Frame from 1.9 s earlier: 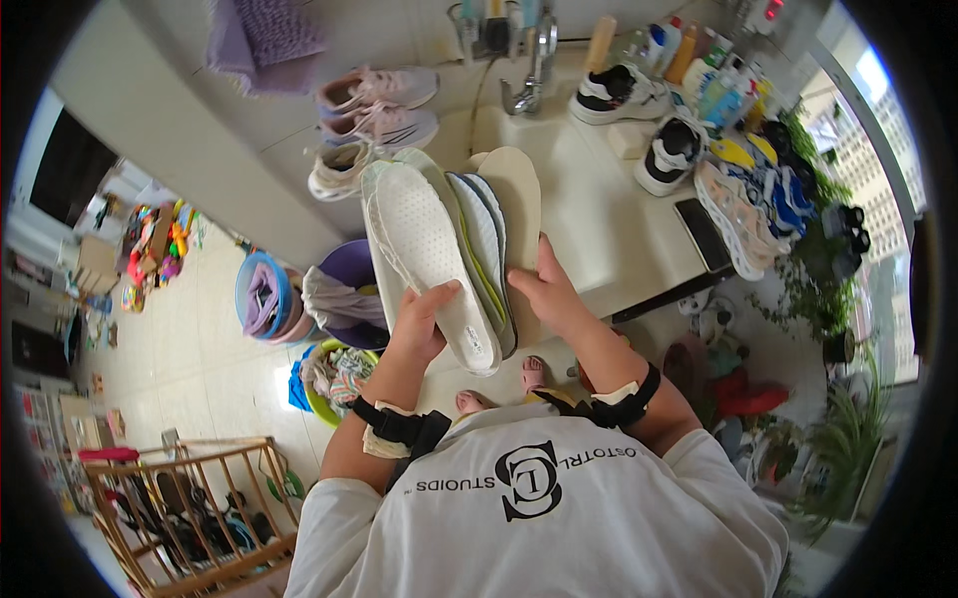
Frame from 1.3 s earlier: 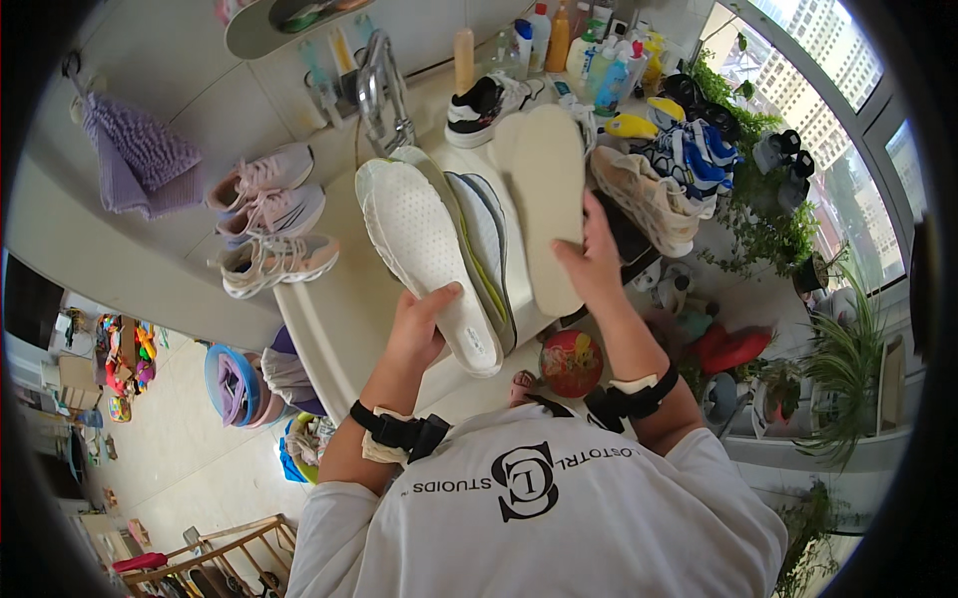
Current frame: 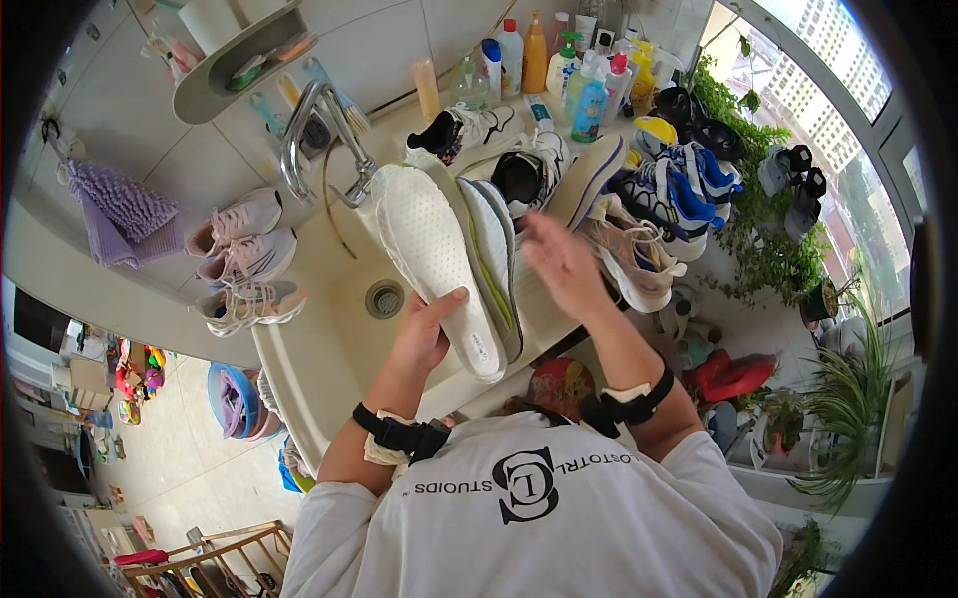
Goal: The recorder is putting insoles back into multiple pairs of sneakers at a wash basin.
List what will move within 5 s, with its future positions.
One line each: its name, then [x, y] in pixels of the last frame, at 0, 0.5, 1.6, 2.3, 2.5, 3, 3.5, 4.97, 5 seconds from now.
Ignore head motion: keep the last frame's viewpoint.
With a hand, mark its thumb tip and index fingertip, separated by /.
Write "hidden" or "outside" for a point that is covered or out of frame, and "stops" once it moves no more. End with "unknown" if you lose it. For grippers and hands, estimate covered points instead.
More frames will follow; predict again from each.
pair of white perforated insoles: [437, 269] [417, 275] [369, 289] [353, 296] [353, 294] [360, 292] [360, 299] [413, 276] [412, 276]
pair of green-edged insoles: [473, 254] [453, 258] [409, 275] [390, 275] [388, 278] [399, 278] [421, 272] [450, 284] [450, 284]
grey insole with blue edge: [493, 247] [470, 250] [436, 272] [439, 271] [437, 271] [448, 269] [464, 265] [469, 275] [469, 275]
grey insole with blue edge: [506, 239] [483, 241] [449, 264] [451, 261] [449, 263] [458, 260] [474, 255] [478, 266] [478, 266]
left hand: [462, 294]/[460, 270] [429, 300]/[429, 280] [363, 298]/[375, 293] [345, 295]/[362, 279] [344, 289]/[363, 280] [354, 287]/[371, 279] [350, 303]/[357, 296] [395, 284]/[394, 291] [394, 285]/[394, 292]
right hand: [527, 248]/[529, 223] [467, 291]/[465, 291] [406, 312]/[415, 288] [415, 306]/[420, 291] [414, 309]/[419, 290] [423, 306]/[417, 296] [439, 304]/[432, 289] [440, 316]/[438, 295] [439, 315]/[438, 294]

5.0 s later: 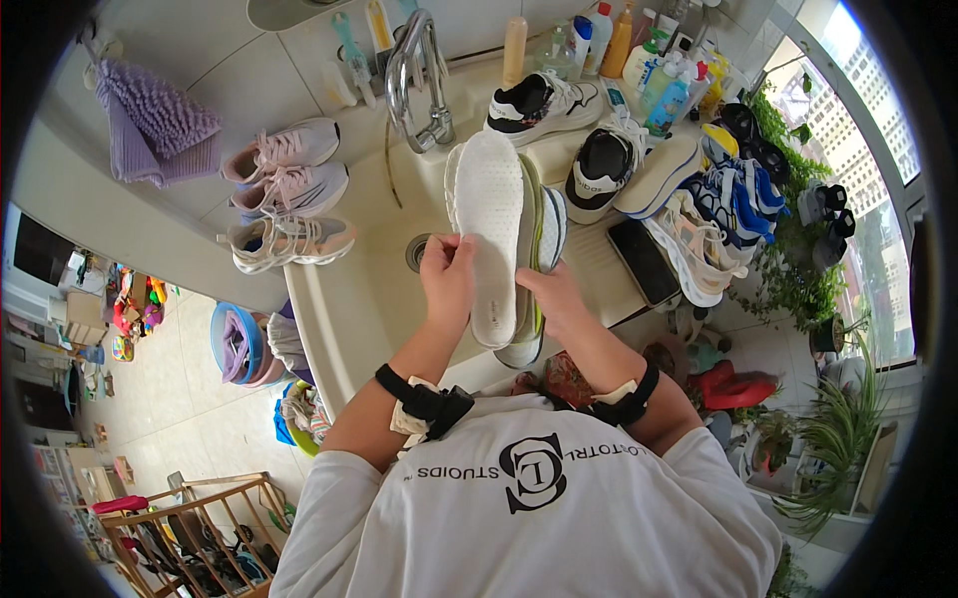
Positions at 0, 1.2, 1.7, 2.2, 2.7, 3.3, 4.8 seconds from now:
pair of white perforated insoles: [489, 232] [475, 234] [445, 227] [480, 223] [482, 227] [500, 222] [580, 140]
pair of green-edged insoles: [528, 247] [531, 190] [520, 234] [525, 236] [523, 235] [544, 233] [623, 155]
grey insole with blue edge: [549, 241] [564, 226] [565, 229] [551, 229] [545, 234] [572, 227] [677, 262]
grey insole with blue edge: [560, 233] [576, 222] [575, 224] [562, 223] [555, 227] [583, 221] [696, 263]
left hand: [469, 238]/[466, 246] [466, 247]/[456, 250] [439, 234]/[445, 227] [469, 230]/[466, 227] [474, 233]/[467, 230] [494, 229]/[494, 219] [576, 136]/[547, 123]
right hand: [514, 276]/[511, 255] [515, 259]/[532, 232] [533, 249]/[525, 237] [522, 252]/[514, 238] [517, 255]/[511, 237] [555, 245]/[541, 241] [695, 249]/[665, 240]

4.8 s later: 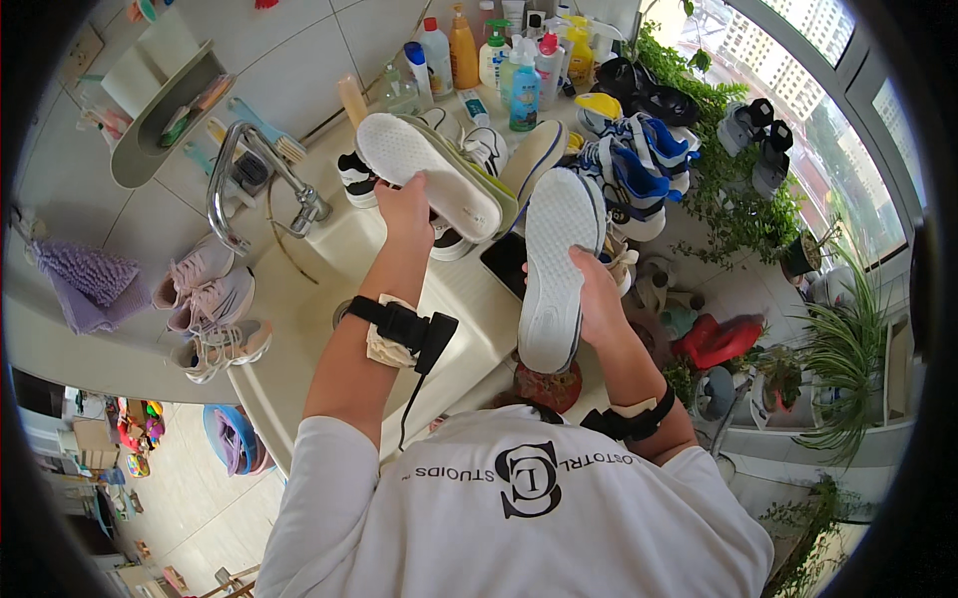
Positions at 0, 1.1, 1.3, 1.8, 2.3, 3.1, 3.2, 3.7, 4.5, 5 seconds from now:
grey insole with blue edge: [557, 269] [512, 277] [478, 272] [421, 276] [332, 321] [239, 369] [237, 370] [237, 347] [233, 338] [234, 339]
grey insole with blue edge: [581, 262] [535, 268] [500, 259] [439, 266] [344, 307] [247, 363] [245, 364] [246, 348] [241, 334] [243, 335]
left hand: [423, 173]/[397, 169] [416, 203]/[375, 190] [412, 238]/[395, 217] [428, 311]/[388, 270] [365, 367]/[308, 315] [245, 404]/[203, 370] [243, 405]/[201, 372] [215, 388]/[192, 364] [184, 315]/[174, 293] [189, 307]/[190, 295]
right hand: [572, 249]/[538, 249] [524, 256]/[497, 255] [489, 249]/[472, 250] [422, 264]/[410, 259] [324, 329]/[330, 299] [235, 372]/[238, 363] [233, 373]/[236, 364] [226, 351]/[235, 342] stops

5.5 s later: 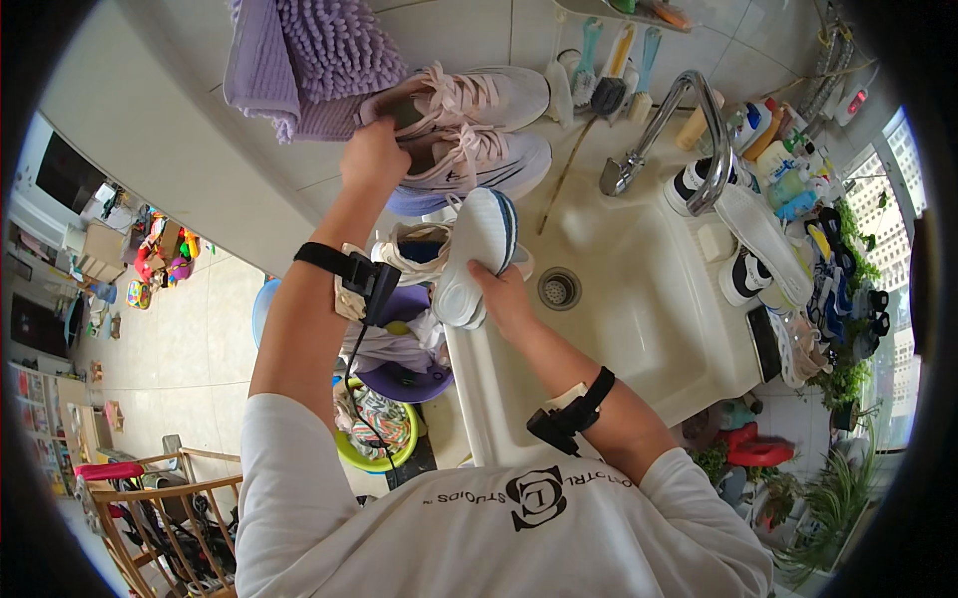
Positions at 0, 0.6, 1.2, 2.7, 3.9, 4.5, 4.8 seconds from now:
grey insole with blue edge: [473, 254] [480, 251] [494, 254] [615, 390] [557, 403] [578, 426] [549, 447]
grey insole with blue edge: [493, 256] [499, 255] [513, 263] hidden hidden [615, 473] [598, 504]
pink and lavender sneaker: [455, 102] [452, 143] [461, 124] [523, 440] [501, 458] stops
pink and lavender sneaker: [465, 164] [455, 191] stops
left hand: [392, 147]/[393, 133] [404, 170]/[397, 158] [397, 163]/[387, 158] [509, 500]/[499, 505] [537, 519]/[537, 513] [558, 494]/[554, 481] [543, 480]/[531, 478]
right hand: [471, 262]/[468, 256] [477, 261]/[475, 255] [488, 266]/[485, 255] [620, 373]/[593, 372] [562, 380]/[530, 384] [582, 406]/[549, 412] [562, 436]/[532, 429]

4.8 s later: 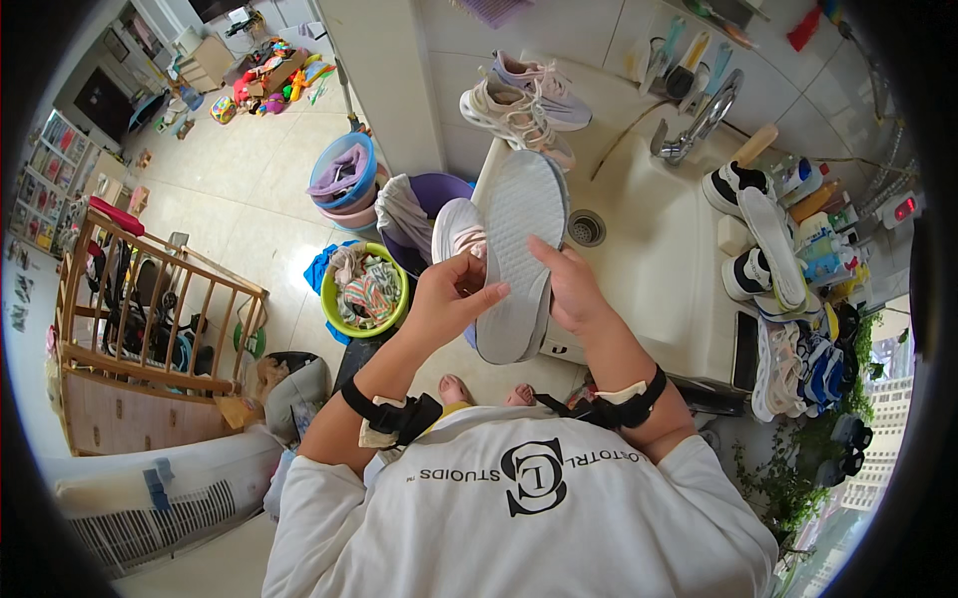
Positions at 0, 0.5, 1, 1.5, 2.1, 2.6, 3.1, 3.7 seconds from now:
grey insole with blue edge: [518, 254] [488, 244] [415, 258] [449, 233] [606, 265] [664, 306] [658, 307] [614, 277]
grey insole with blue edge: [539, 265] [523, 280] [514, 238] [507, 244] [671, 292] [725, 358] [723, 353] [732, 355]
left hand: [497, 284]/[487, 284] [477, 270]/[457, 277] [414, 280]/[396, 291] [475, 267]/[468, 270] [600, 296]/[606, 284] [653, 330]/[664, 317] [650, 331]/[658, 316] [599, 316]/[614, 282]
right hand: [534, 238]/[511, 237] [520, 265]/[515, 229] [542, 265]/[535, 232] [511, 276]/[500, 250] [664, 308]/[657, 296] [727, 365]/[726, 372] [731, 363]/[741, 358] [612, 327]/[641, 299]

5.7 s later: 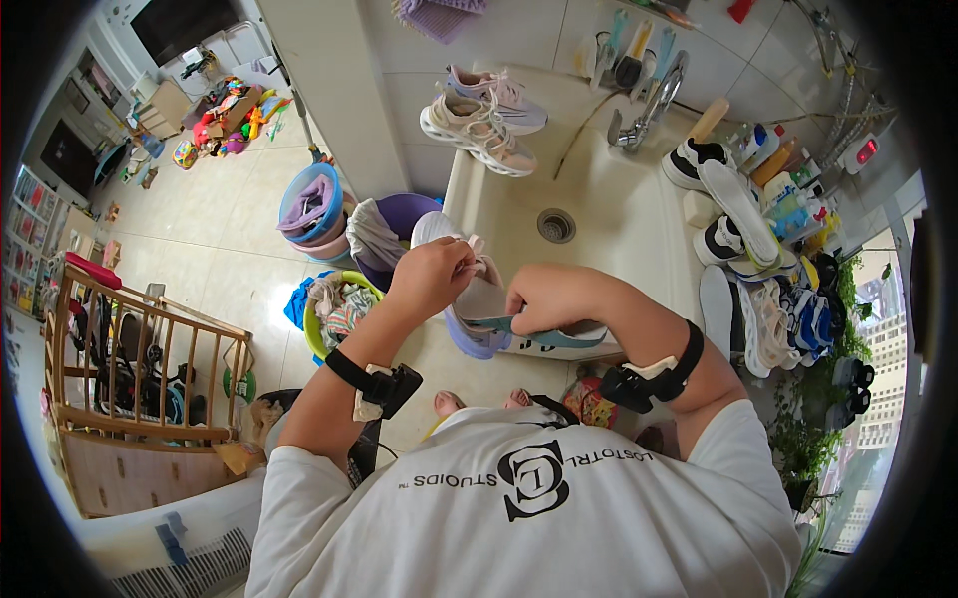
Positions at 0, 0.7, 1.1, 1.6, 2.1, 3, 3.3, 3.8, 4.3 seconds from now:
grey insole with blue edge: [516, 320] [517, 328] [513, 328] [520, 348] [496, 341] [487, 362] stops
pink and lavender sneaker: [461, 284] [462, 285] [461, 285] [455, 281] [447, 282] [429, 250] [438, 257] [443, 267] [444, 268]
left hand: [469, 274]/[465, 264] [469, 271]/[466, 254] [470, 267]/[472, 249] [465, 281]/[459, 274] [464, 267]/[454, 265] [398, 289]/[431, 273] [402, 290]/[433, 278] [413, 294]/[444, 289] [410, 288]/[442, 287]
right hand: [524, 331]/[520, 322] [515, 324]/[521, 312] [505, 332]/[515, 308] [492, 322]/[502, 315] [462, 301]/[463, 297] [454, 311]/[432, 282] [437, 322]/[418, 298] [419, 289]/[419, 266] [425, 292]/[428, 267]

